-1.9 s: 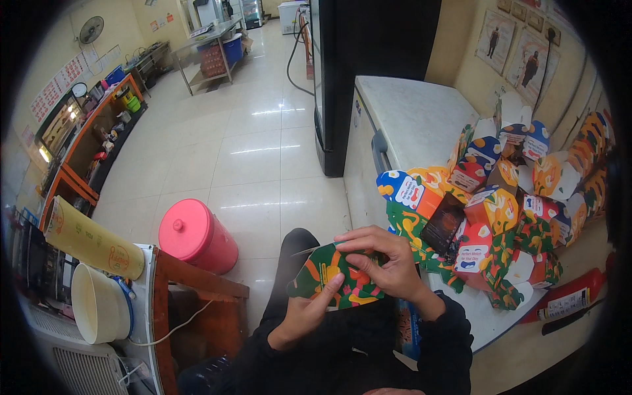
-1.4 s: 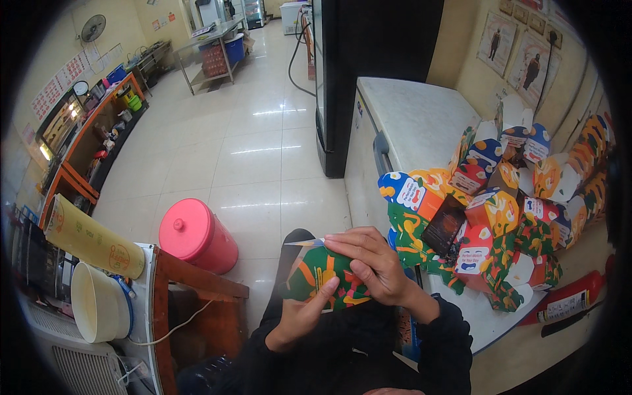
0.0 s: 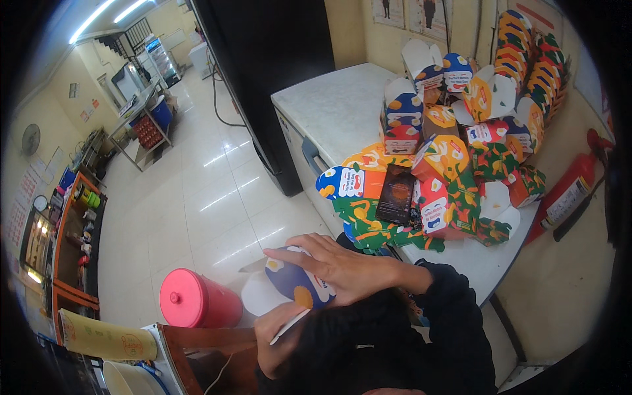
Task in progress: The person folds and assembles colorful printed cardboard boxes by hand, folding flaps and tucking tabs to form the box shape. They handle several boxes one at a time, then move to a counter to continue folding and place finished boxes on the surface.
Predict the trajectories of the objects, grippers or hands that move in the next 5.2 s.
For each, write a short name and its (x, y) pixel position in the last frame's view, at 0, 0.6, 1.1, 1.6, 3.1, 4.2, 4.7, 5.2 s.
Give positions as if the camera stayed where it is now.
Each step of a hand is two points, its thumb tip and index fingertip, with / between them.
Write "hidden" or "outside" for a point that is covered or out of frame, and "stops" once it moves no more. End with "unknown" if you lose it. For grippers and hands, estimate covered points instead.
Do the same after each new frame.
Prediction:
colorful printed cardboard takeout box: (288, 288) (266, 325) (269, 327) (278, 310) (442, 274) (282, 246) (210, 170) (196, 143)
second colorful printed cardboard takeout box: (449, 207) (449, 207) (449, 207) (449, 207) (471, 276) (280, 232) (208, 150) (194, 118)
left hand: (306, 315)/(303, 305) (261, 302)/(231, 284) (280, 314)/(241, 289) (327, 327)/(287, 281) (418, 304)/(414, 244) (260, 283)/(254, 231) (190, 181)/(195, 178) (173, 147)/(177, 152)
right hand: (312, 309)/(271, 251) (316, 371)/(287, 284) (316, 370)/(302, 268) (416, 231)/(426, 190) (471, 303)/(472, 302) (305, 270)/(314, 222) (220, 147)/(241, 141) (209, 126)/(219, 124)

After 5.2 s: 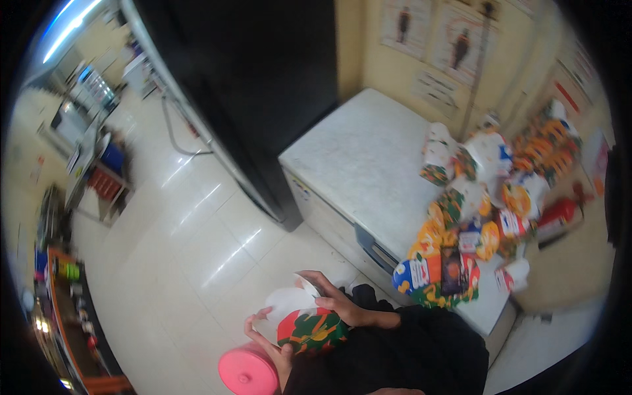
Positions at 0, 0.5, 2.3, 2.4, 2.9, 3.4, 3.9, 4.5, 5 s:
colorful printed cardboard takeout box: (301, 321) (274, 298) (252, 304) (249, 300) (241, 275) (177, 279) (152, 253) (104, 272) (88, 292)
second colorful printed cardboard takeout box: (291, 304) (254, 285) (234, 301) (231, 295) (228, 267) (172, 272) (147, 248) (98, 268) (84, 293)
left hand: (289, 346)/(252, 316) (271, 316)/(230, 298) (239, 325)/(218, 318) (233, 320)/(212, 310) (226, 297)/(206, 275) (173, 292)/(152, 279) (149, 263)/(134, 254) (103, 277)/(96, 277) (89, 291)/(85, 303)
right hand: (315, 303)/(299, 276) (284, 269)/(266, 243) (240, 275)/(223, 259) (241, 268)/(224, 251) (246, 241)/(235, 226) (183, 252)/(180, 242) (155, 231)/(158, 228) (99, 253)/(105, 251) (82, 278)/(87, 281)

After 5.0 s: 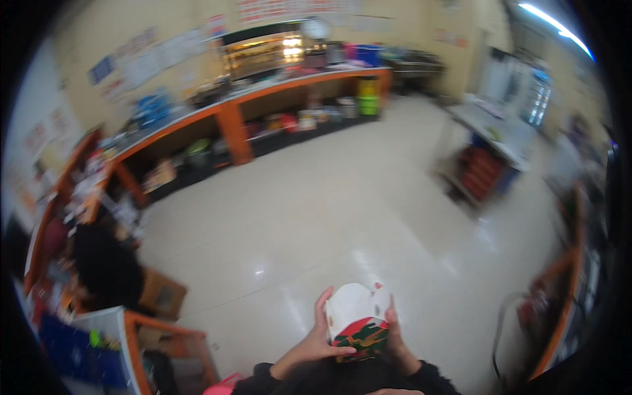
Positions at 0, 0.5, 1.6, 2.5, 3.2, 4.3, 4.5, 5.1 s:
colorful printed cardboard takeout box: (357, 324) (279, 220) (173, 142) (112, 157) (105, 157) (106, 145) stops
second colorful printed cardboard takeout box: (355, 304) (274, 209) (172, 140) (108, 156) (101, 155) (102, 144) stops
left hand: (357, 350)/(332, 292) (279, 245)/(255, 208) (168, 149)/(156, 147) (115, 155)/(112, 159) (104, 157)/(103, 160) (105, 145)/(105, 147) stops
right hand: (389, 313)/(380, 290) (301, 201)/(297, 199) (186, 126)/(187, 134) (143, 139)/(144, 141) (141, 135)/(145, 139) (146, 142)/(148, 142) (144, 141)/(145, 141) (108, 134)/(107, 134)

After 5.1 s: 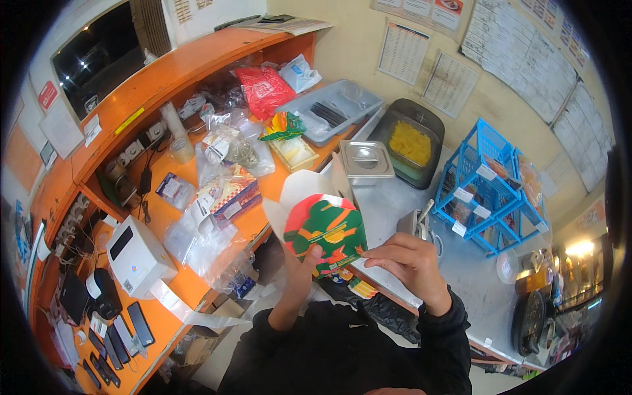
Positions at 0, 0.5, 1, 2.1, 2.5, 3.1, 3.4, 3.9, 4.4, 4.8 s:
colorful printed cardboard takeout box: (321, 229) (294, 249) (300, 259) (289, 236) (288, 238) (292, 247) (285, 249) (306, 249) (335, 243) (324, 245)
second colorful printed cardboard takeout box: (306, 193) (276, 255) (281, 271) (268, 203) (267, 205) (281, 209) (274, 210) (293, 210) (316, 211) (300, 214)
left hand: (316, 245)/(302, 226) (310, 280)/(311, 247) (304, 287)/(307, 254) (279, 258)/(287, 238) (278, 255)/(283, 238) (282, 264)/(285, 244) (286, 270)/(279, 253) (299, 267)/(309, 252) (328, 264)/(309, 242) (323, 266)/(307, 246)
right hand: (373, 264)/(371, 254) (357, 249)/(350, 256) (352, 260)/(349, 269) (344, 263)/(344, 228) (433, 260)/(433, 262) (422, 257)/(418, 262) (422, 267)/(417, 272) (417, 274)/(418, 278) (355, 297)/(355, 286) (338, 290)/(338, 274)

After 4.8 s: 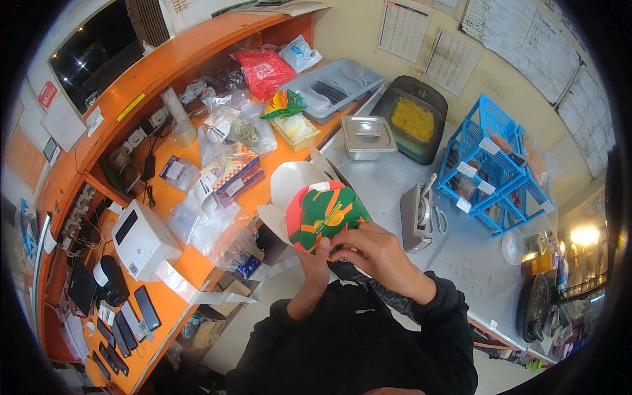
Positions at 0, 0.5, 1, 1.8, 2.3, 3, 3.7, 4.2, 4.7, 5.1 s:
colorful printed cardboard takeout box: (324, 214) (328, 220) (330, 214) (281, 233) (294, 239) (313, 237) (342, 228) (350, 231) (322, 242) (332, 247)
second colorful printed cardboard takeout box: (299, 184) (307, 186) (325, 185) (267, 185) (284, 194) (304, 192) (336, 194) (347, 197) (313, 189) (326, 197)
left hand: (323, 237)/(308, 218) (325, 240)/(319, 221) (295, 226)/(295, 197) (235, 266)/(244, 236) (244, 258)/(259, 230) (264, 236)/(287, 211) (308, 247)/(328, 214) (330, 257)/(334, 224) (301, 253)/(309, 223) (293, 250)/(304, 221)
right hand: (338, 259)/(337, 242) (342, 253)/(366, 225) (344, 271)/(380, 189) (430, 235)/(427, 241) (434, 237)/(427, 240) (421, 251)/(421, 253) (362, 277)/(363, 252) (367, 265)/(398, 218) (439, 233)/(443, 233) (426, 235)/(421, 243)

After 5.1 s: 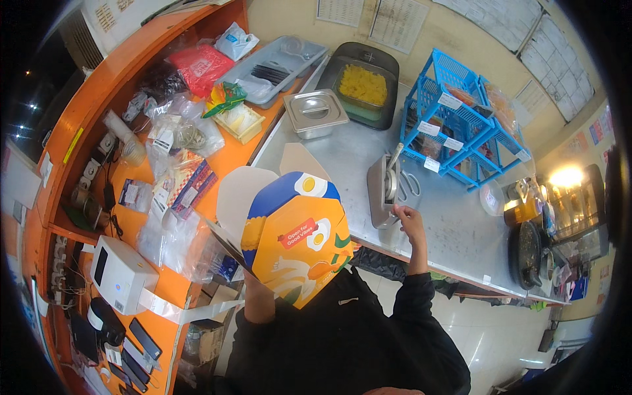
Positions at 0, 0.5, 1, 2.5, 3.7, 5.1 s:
colorful printed cardboard takeout box: (294, 242) (279, 238) (279, 233) (229, 234) (149, 231) outside
second colorful printed cardboard takeout box: (276, 190) (259, 187) (247, 206) (189, 198) (112, 226) outside
left hand: (254, 254)/(260, 219) (246, 257)/(253, 222) (260, 250)/(264, 216) (220, 231)/(223, 201) (155, 260)/(155, 231) outside
right hand: (398, 204)/(394, 212) (394, 223)/(392, 229) (398, 218)/(394, 218) (325, 267)/(321, 244) (340, 272)/(337, 269) (396, 360)/(390, 358)

